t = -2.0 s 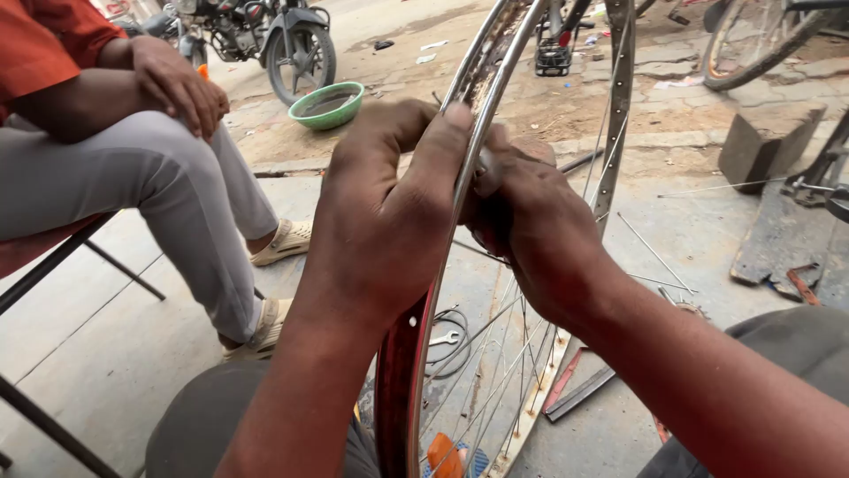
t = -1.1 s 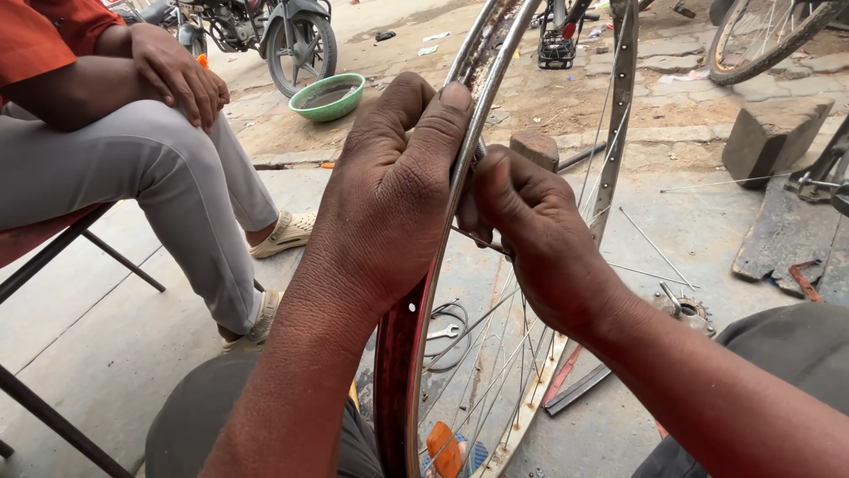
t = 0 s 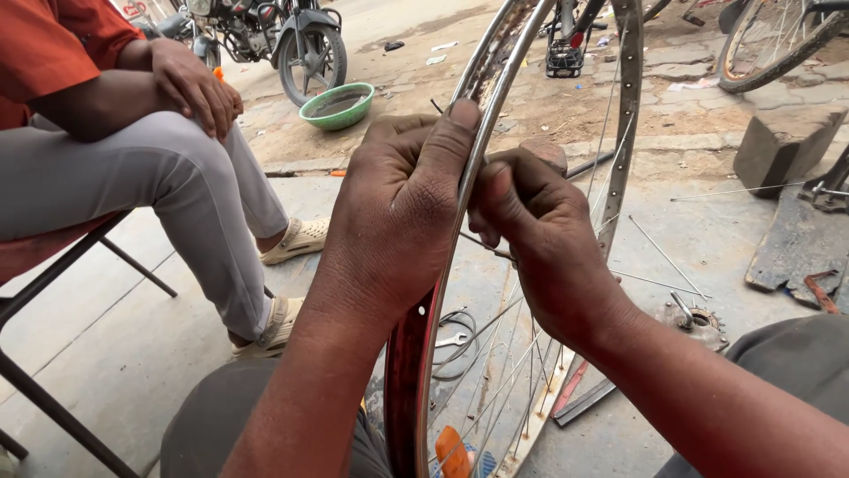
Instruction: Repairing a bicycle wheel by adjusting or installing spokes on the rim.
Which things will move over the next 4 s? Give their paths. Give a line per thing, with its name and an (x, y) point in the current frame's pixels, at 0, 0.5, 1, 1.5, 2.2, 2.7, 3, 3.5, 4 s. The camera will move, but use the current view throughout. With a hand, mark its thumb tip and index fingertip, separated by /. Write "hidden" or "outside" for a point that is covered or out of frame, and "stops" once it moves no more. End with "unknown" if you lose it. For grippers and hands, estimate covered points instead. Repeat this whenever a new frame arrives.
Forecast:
left hand: (466, 111)/(477, 172) (461, 105)/(465, 149) (461, 110)/(463, 168) (468, 110)/(433, 177) (459, 109)/(473, 174) (454, 109)/(452, 148) (461, 112)/(454, 156) (462, 105)/(465, 168) (470, 105)/(472, 165)
right hand: (500, 169)/(473, 207) (516, 149)/(486, 217) (485, 162)/(455, 179) (503, 174)/(480, 216) (498, 152)/(460, 162) (518, 146)/(469, 195) (480, 174)/(460, 175) (520, 150)/(480, 199) (496, 177)/(465, 173)

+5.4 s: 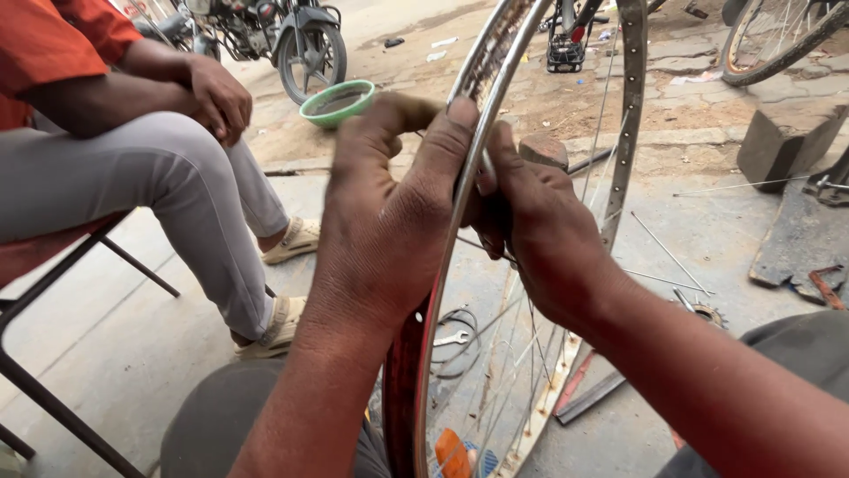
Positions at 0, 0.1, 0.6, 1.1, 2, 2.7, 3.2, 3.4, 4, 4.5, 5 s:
bicycle wheel with rusty metal rim and spokes: (511, 266) (514, 267) (508, 269) (505, 268) (513, 266) (520, 265) (520, 253) (520, 254) (523, 255) (517, 256) (527, 247)
round metal spoke wrench: (486, 170) (488, 170) (480, 171) (479, 163) (506, 121) (562, 103) (603, 235) (588, 247) (525, 193) (479, 153) (502, 150)
left hand: (462, 114)/(463, 147) (467, 105)/(477, 172) (459, 112)/(463, 139) (452, 105)/(438, 168) (472, 126)/(467, 155) (511, 113)/(504, 98) (483, 91)/(511, 122) (487, 72)/(512, 101) (461, 122)/(469, 158) (452, 120)/(466, 152) (473, 116)/(489, 131)
right hand: (503, 131)/(484, 206) (502, 129)/(486, 196) (503, 127)/(478, 214) (511, 154)/(474, 226) (479, 135)/(469, 120) (555, 109)/(570, 100) (598, 215)/(589, 229) (612, 219)/(583, 252) (508, 213)/(527, 184) (485, 186)/(476, 162) (490, 189)/(504, 145)

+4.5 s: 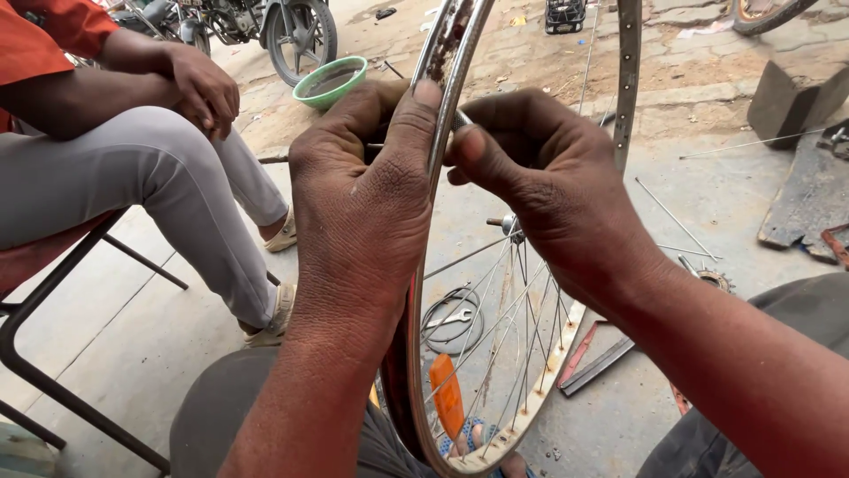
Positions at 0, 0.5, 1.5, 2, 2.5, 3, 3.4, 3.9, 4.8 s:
round metal spoke wrench: (463, 125) (486, 120) (484, 131) (478, 126) (479, 135) (478, 134) (476, 130) (463, 139) (485, 135)
left hand: (429, 90)/(448, 123) (450, 83)/(470, 99) (443, 82)/(475, 133) (438, 73)/(443, 82) (442, 76)/(453, 98) (443, 83)/(432, 137) (439, 85)/(474, 154) (429, 85)/(464, 166) (449, 76)/(470, 141)
right hand: (468, 158)/(463, 135) (475, 161)/(489, 115) (481, 102)/(482, 174) (498, 81)/(474, 178) (498, 95)/(465, 161) (505, 114)/(476, 192) (473, 132)/(471, 188) (467, 146)/(468, 197) (508, 104)/(485, 184)

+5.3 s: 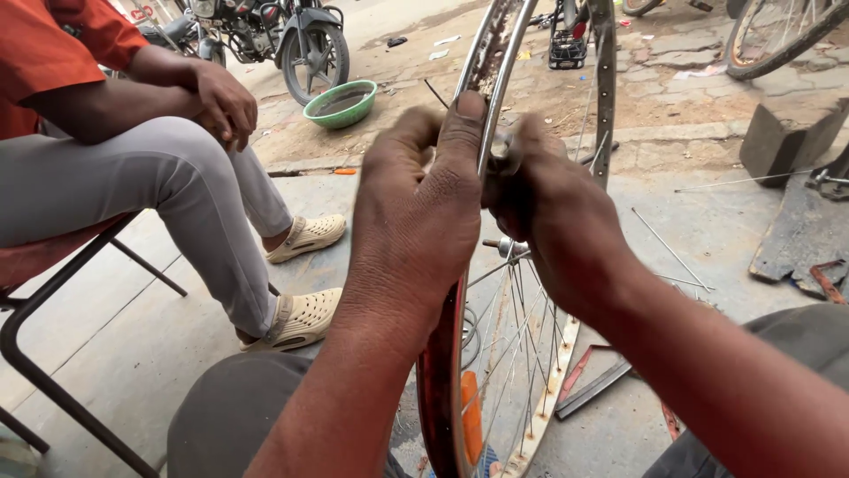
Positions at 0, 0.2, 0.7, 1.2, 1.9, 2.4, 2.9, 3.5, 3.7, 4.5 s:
bicycle wheel with rusty metal rim and spokes: (511, 250) (514, 242) (517, 245) (522, 244) (507, 249) (514, 256) (528, 257) (531, 264) (526, 262) (520, 255)
round metal spoke wrench: (501, 157) (504, 139) (508, 146) (511, 153) (491, 159) (516, 133) (536, 127) (551, 125) (535, 119) (560, 234)
left hand: (477, 99)/(480, 166) (474, 102)/(471, 170) (480, 97)/(470, 143) (484, 82)/(479, 120) (457, 94)/(477, 168) (436, 98)/(445, 129) (477, 115)/(492, 95) (500, 123)/(530, 97) (479, 129)/(483, 84) (472, 151)/(484, 113)
right hand: (529, 125)/(502, 202) (529, 134)/(492, 201) (528, 128)/(503, 200) (526, 118)/(510, 195) (534, 128)/(491, 208) (520, 150)/(502, 145) (534, 137)/(538, 139) (532, 139)/(540, 137) (556, 101)/(552, 105) (551, 166)/(544, 210)

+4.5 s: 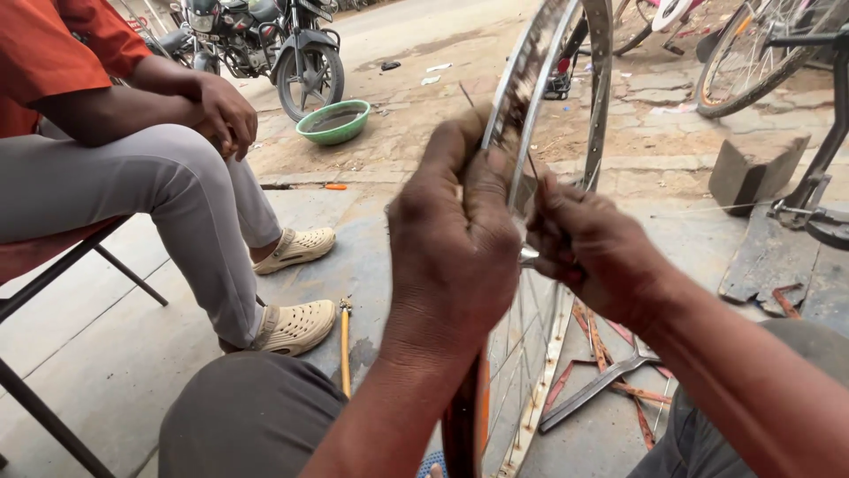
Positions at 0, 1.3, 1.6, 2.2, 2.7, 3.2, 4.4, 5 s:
bicycle wheel with rusty metal rim and spokes: (523, 255) (536, 279) (535, 282) (534, 278) (532, 282) (536, 268) (527, 281) (515, 284)
round metal spoke wrench: (557, 239) (579, 166) (579, 175) (577, 175) (572, 181) (573, 174) (563, 180) (542, 209)
left hand: (488, 153)/(498, 121) (504, 117)/(498, 77) (509, 117)/(500, 77) (506, 115)/(500, 75) (510, 122)/(504, 75) (543, 66)/(535, 57) (508, 99)/(509, 35) (505, 123)/(509, 100)
right hand: (550, 176)/(543, 216) (563, 96)/(533, 105) (561, 104)/(543, 115) (559, 108)/(528, 103) (557, 111)/(539, 118) (556, 109)/(547, 114) (555, 103)/(527, 110) (528, 131)/(513, 144)

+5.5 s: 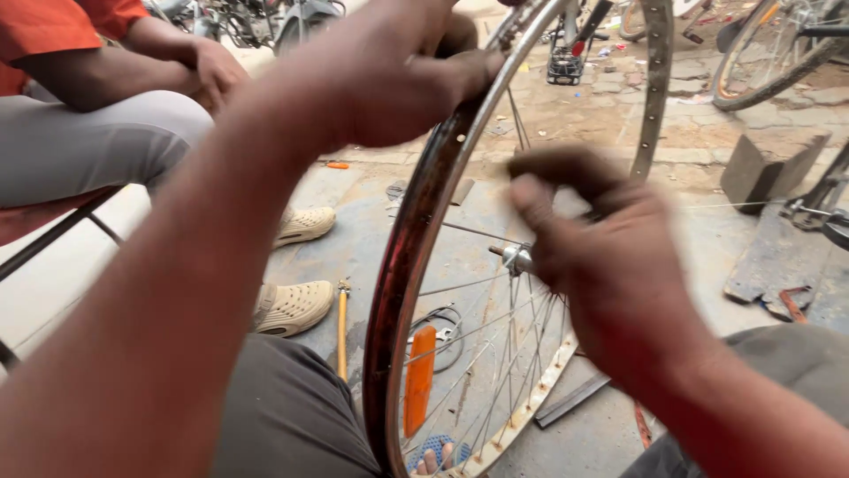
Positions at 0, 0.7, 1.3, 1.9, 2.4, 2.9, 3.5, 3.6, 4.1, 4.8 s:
bicycle wheel with rusty metal rim and spokes: (515, 256) (498, 259) (500, 258) (510, 258) (520, 257) (525, 260) (524, 272) (520, 274) (531, 271) (548, 258)
round metal spoke wrench: (519, 225) (470, 281) (474, 265) (502, 252) (533, 241) (537, 241) (560, 262) (568, 248) (571, 247) hidden
left hand: (496, 67)/(446, 87) (367, 87)/(414, 110) (400, 252)/(402, 281) (404, 241)/(420, 260) (404, 217)/(435, 227) (420, 218)/(448, 220) (434, 136)/(468, 146) (445, 141)/(470, 148) (481, 98)/(515, 46) (517, 100)/(504, 74)
right hand: (519, 182)/(517, 166) (430, 205)/(422, 231) (442, 194)/(435, 229) (464, 176)/(456, 175) (495, 167)/(476, 156) (504, 163)/(490, 153) (569, 177)/(529, 231) (571, 165)/(549, 225) (562, 164)/(558, 233) (570, 153)/(547, 191)

